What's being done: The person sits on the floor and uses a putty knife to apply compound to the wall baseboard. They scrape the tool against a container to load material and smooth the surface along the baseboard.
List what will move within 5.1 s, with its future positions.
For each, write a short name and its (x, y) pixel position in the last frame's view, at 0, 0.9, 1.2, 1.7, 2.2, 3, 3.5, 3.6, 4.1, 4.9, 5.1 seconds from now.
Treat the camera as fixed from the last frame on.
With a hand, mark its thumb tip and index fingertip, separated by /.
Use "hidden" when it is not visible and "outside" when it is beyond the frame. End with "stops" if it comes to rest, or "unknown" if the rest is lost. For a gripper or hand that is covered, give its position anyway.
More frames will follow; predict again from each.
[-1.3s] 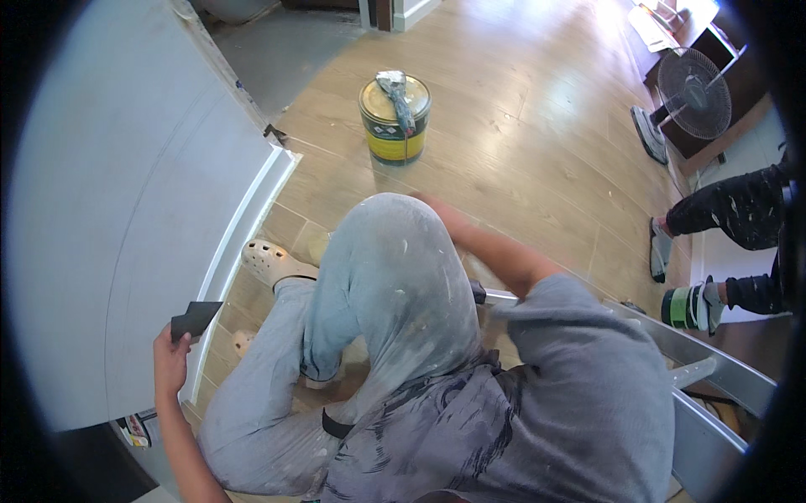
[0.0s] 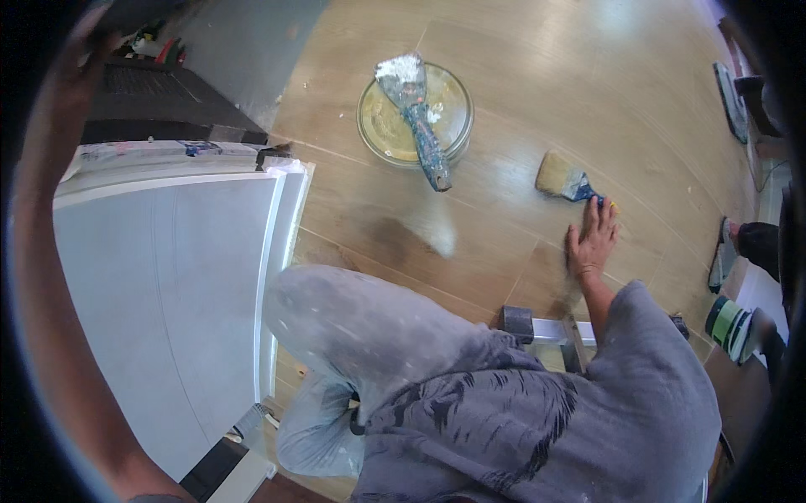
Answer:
metal scraper blade with pale grip: hidden (187, 336) (233, 334) (282, 332) (258, 338) stops
metal scraper blade with pale grip: hidden (165, 303) (343, 111) (514, 161) (588, 236) (595, 233) (512, 233) (515, 239) (546, 236) (554, 67) (530, 61)
paint-crusted putty knife: (416, 116) (416, 116) (416, 116) (435, 104) (516, 169) (512, 178) (483, 171) (483, 174) (525, 170) (538, 144) (538, 144)
round metal can lid: (414, 113) (414, 113) (414, 113) (414, 113) (414, 113) (414, 113) (414, 113) (417, 104) (428, 58) stops
right hand: (575, 228)/(596, 199) (221, 269)/(192, 225) (363, 109)/(345, 78) (464, 128)/(485, 110) (542, 187)/(554, 158) (534, 194)/(544, 168) (485, 189)/(489, 186) (486, 193)/(487, 190) (521, 173)/(511, 174) (508, 34)/(510, 31) (464, 35)/(473, 38)

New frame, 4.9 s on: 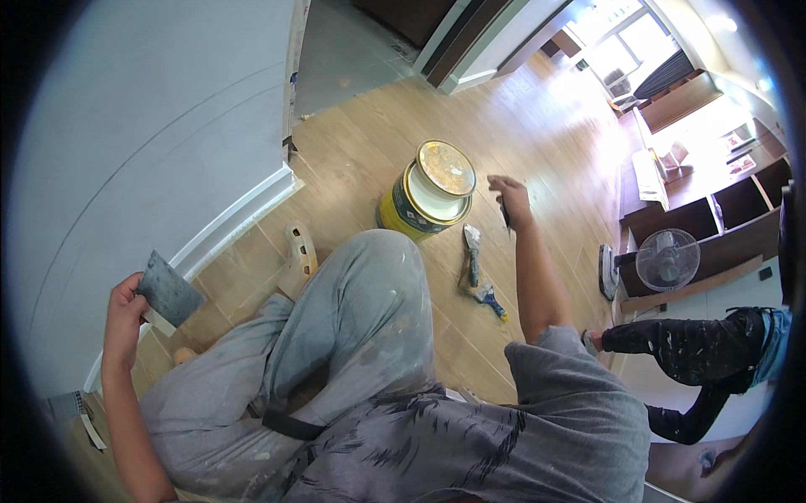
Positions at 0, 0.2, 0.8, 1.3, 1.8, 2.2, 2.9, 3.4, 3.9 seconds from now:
metal scraper blade with pale grip: (169, 293) (165, 295) (169, 300) (164, 302) (165, 305) (164, 294) (145, 330) (141, 352) (146, 339)
metal scraper blade with pale grip: (505, 211) (497, 200) (540, 164) (501, 227) (467, 277) (437, 309) (348, 250) (351, 235) (336, 228)
round metal can lid: (446, 167) (447, 167) (482, 138) (475, 211) (469, 218) stops
left hand: (145, 305)/(160, 281) (142, 307)/(157, 284) (144, 311)/(159, 290) (142, 311)/(156, 293) (145, 311)/(159, 289) (148, 301)/(147, 274) (139, 321)/(140, 315) (134, 343)/(133, 338) (139, 329)/(137, 323)
right hand: (492, 180)/(489, 180) (472, 167)/(470, 172) (517, 126)/(516, 130) (482, 198)/(483, 197) (464, 252)/(460, 257) (445, 302)/(439, 298) (356, 255)/(363, 231) (366, 240)/(367, 222) (315, 196)/(306, 182)

